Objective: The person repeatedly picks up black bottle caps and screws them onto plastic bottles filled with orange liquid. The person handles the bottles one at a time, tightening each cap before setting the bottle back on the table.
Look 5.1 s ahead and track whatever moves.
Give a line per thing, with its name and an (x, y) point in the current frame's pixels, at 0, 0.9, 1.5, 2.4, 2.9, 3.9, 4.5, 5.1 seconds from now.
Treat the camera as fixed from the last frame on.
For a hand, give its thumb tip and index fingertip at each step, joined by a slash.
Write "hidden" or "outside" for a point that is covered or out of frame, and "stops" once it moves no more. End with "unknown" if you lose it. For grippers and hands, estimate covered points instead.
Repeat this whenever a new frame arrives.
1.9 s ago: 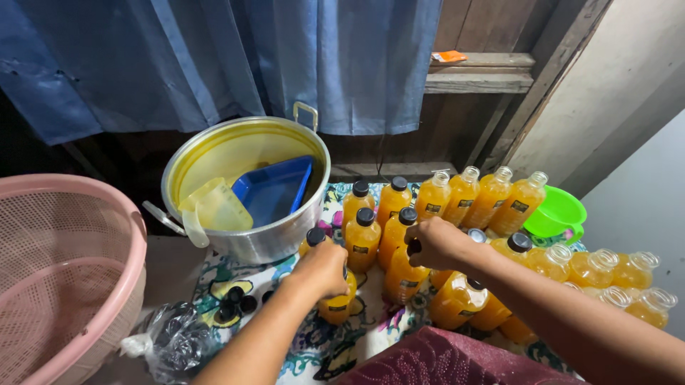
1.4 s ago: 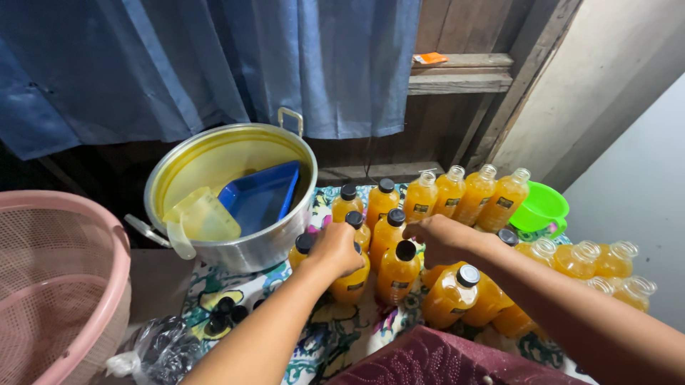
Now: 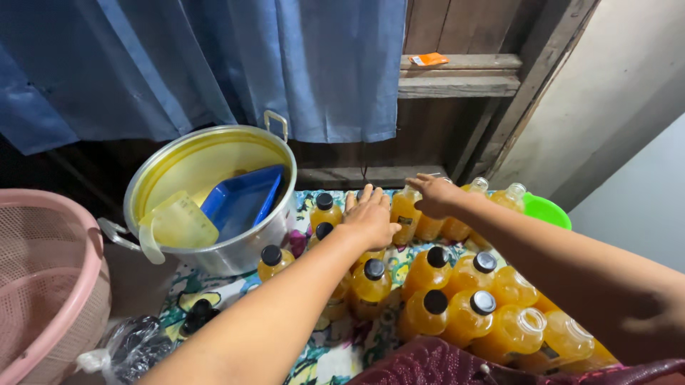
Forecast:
orange juice bottle: (406, 214) (411, 207) (450, 311) (375, 339) (380, 332) stops
orange juice bottle with black cap: (426, 272) (426, 272) (426, 272) (426, 272) (423, 271) (396, 221) (396, 214) (396, 214)
left hand: (398, 228)/(385, 194) (388, 245)/(378, 222) (384, 250)/(381, 232) (373, 278)/(374, 258) (373, 277)/(373, 260) (376, 274)/(377, 257) stops
right hand: (418, 208)/(407, 178) (422, 188)/(420, 170) (453, 277)/(444, 247) (379, 342)/(372, 321) (431, 270)/(417, 237) (397, 207)/(395, 192) (413, 244)/(408, 226) (431, 290)/(425, 284)

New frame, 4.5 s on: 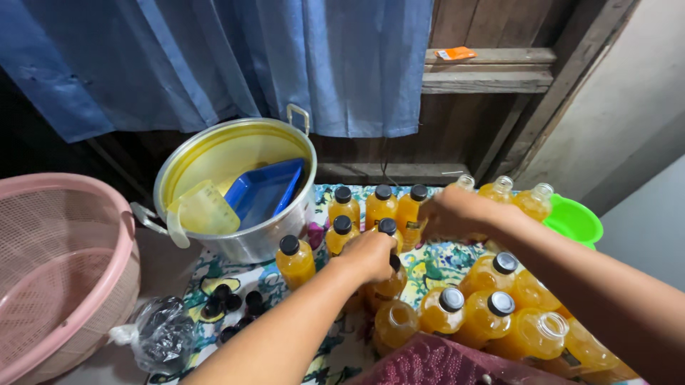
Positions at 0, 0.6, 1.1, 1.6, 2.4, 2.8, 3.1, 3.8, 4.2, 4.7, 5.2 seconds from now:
orange juice bottle with black cap: (441, 310) (436, 307) (416, 251) (419, 240) stops
orange juice bottle with black cap: (485, 317) (485, 317) (485, 317) (485, 317) (452, 311) (423, 283) stops
open orange juice bottle: (459, 190) (459, 190) (459, 190) (459, 190) (459, 190) (459, 190) (459, 190) (459, 190) (462, 218) (498, 211) (473, 336)
right hand: (429, 240)/(425, 223) (447, 287)/(440, 281) (426, 230)/(419, 225) (431, 236)/(424, 208) (466, 290)/(463, 282) (430, 262)/(432, 256) (419, 265)/(424, 248) (455, 200)/(448, 172) (457, 204)/(459, 186) (507, 159)/(513, 142) (476, 317)/(474, 284)

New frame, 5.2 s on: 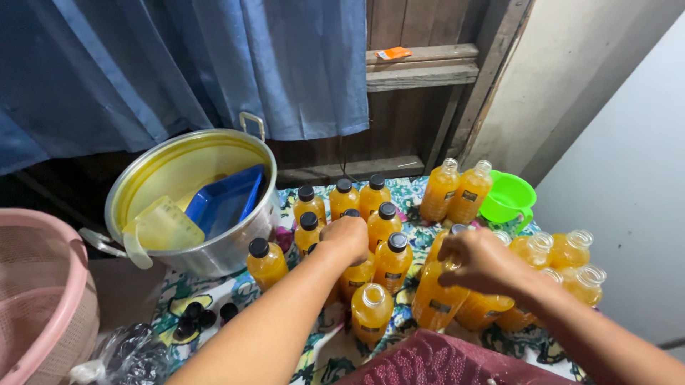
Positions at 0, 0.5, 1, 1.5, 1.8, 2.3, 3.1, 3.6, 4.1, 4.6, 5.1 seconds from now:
orange juice bottle with black cap: (267, 264) (267, 264) (267, 264) (267, 264) (272, 277) (286, 219) (435, 177) (414, 199) (407, 201) (406, 193) (406, 193)
open orange juice bottle: (439, 292) (419, 315) (425, 307) stops
left hand: (354, 251)/(355, 241) (355, 252)/(355, 242) (355, 259)/(349, 247) (261, 240)/(250, 221) (249, 247)/(237, 228) (254, 191)/(249, 182) (387, 225)/(389, 214) (384, 237)/(383, 222) (378, 235)/(381, 223) (372, 234)/(377, 225) (371, 238)/(378, 227)
right hand: (442, 281)/(436, 254) (426, 322)/(419, 294) (401, 280)/(396, 256) (293, 248)/(269, 224) (273, 264)/(256, 247) (294, 185)/(299, 176) (430, 138)/(454, 140) (407, 174)/(426, 179) (394, 178)/(416, 183) (453, 250)/(443, 226) (441, 226)/(435, 215)

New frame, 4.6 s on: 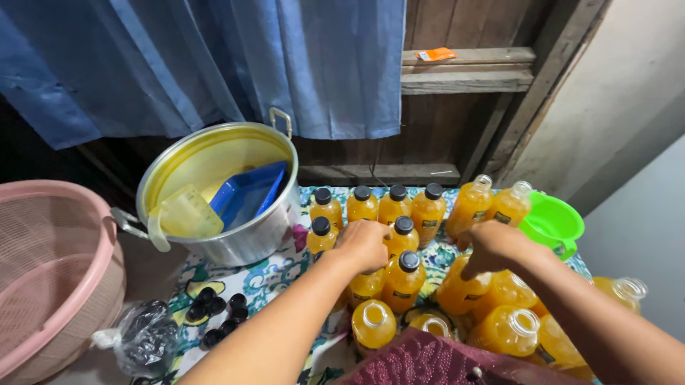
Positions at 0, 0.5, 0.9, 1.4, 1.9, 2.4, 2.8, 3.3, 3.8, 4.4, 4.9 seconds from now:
orange juice bottle: (374, 325) (374, 325) (374, 325) (374, 325) (374, 325) (374, 325) (369, 340) (320, 341) (304, 337) (297, 337) (312, 327)
open orange juice bottle: (430, 325) (430, 325) (430, 325) (430, 325) (430, 325) (430, 325) (430, 325) (430, 325) (430, 325) (430, 325) (413, 335)
orange juice bottle with black cap: (463, 284) (448, 268) (434, 248) (432, 239) stops
open orange juice bottle: (469, 207) (469, 207) (469, 207) (469, 207) (469, 213) (499, 188) (486, 236) (372, 327) (347, 335) (355, 328) (357, 330)
left hand: (380, 248)/(388, 238) (378, 251)/(389, 240) (377, 252)/(388, 239) (380, 250)/(389, 237) (378, 251)/(387, 238) (387, 254)/(397, 243) (379, 325)/(380, 309) (338, 312)/(342, 308) (326, 306)/(328, 305) (326, 304)/(329, 291) (363, 296)/(365, 286)
right hand: (468, 277)/(462, 248) (460, 247)/(456, 234) (439, 232)/(438, 220) (448, 201)/(452, 189) (473, 199)/(473, 179) (507, 161)/(516, 146) (514, 180)/(521, 160) (385, 295)/(393, 259) (354, 325)/(356, 301) (397, 338)/(398, 298) (424, 331)/(417, 304)

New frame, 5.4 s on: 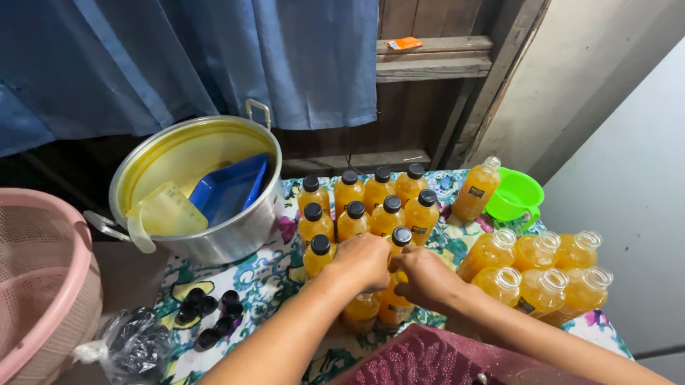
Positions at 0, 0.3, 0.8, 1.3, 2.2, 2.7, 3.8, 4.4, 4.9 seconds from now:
open orange juice bottle: (475, 190) (475, 190) (473, 194) (471, 210) (428, 255) (431, 244) stops
black bottle cap: hidden hidden hidden hidden hidden hidden hidden (235, 318) (243, 299)
left hand: (379, 273)/(378, 265) (392, 265)/(391, 257) (398, 255)/(399, 251) (397, 250)/(403, 247) (398, 252)/(402, 247) (396, 237)/(404, 223) (254, 317)/(253, 304) (231, 340)/(237, 331) (235, 317)/(237, 320)
right hand: (400, 288)/(388, 268) (428, 239)/(426, 230) (477, 177)/(475, 155) (472, 196)/(472, 181) (433, 246)/(426, 226) (451, 213)/(447, 207) (283, 315)/(261, 285) (267, 304)/(255, 282) (264, 303)/(255, 281)

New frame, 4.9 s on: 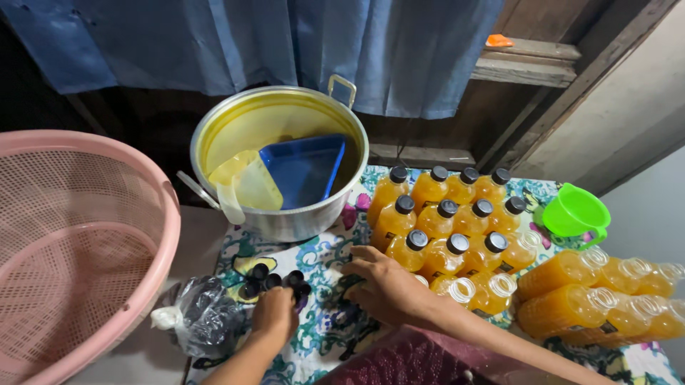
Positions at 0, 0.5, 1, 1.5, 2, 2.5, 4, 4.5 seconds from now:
black bottle cap: (314, 285) (354, 262) (434, 252) (419, 280) (411, 284) stops
left hand: (290, 299)/(291, 302) (351, 259)/(359, 257) (390, 262)/(392, 267) (408, 309)/(393, 273) (412, 310)/(402, 274) (410, 308)/(393, 272) (412, 308)/(397, 271) (394, 289)/(399, 267)
right hand: (354, 295)/(341, 271) (356, 283)/(347, 247) (430, 269)/(424, 242) (425, 295)/(408, 272) (413, 294)/(397, 277) (412, 298)/(401, 268) (413, 297)/(415, 281) (405, 303)/(408, 270)

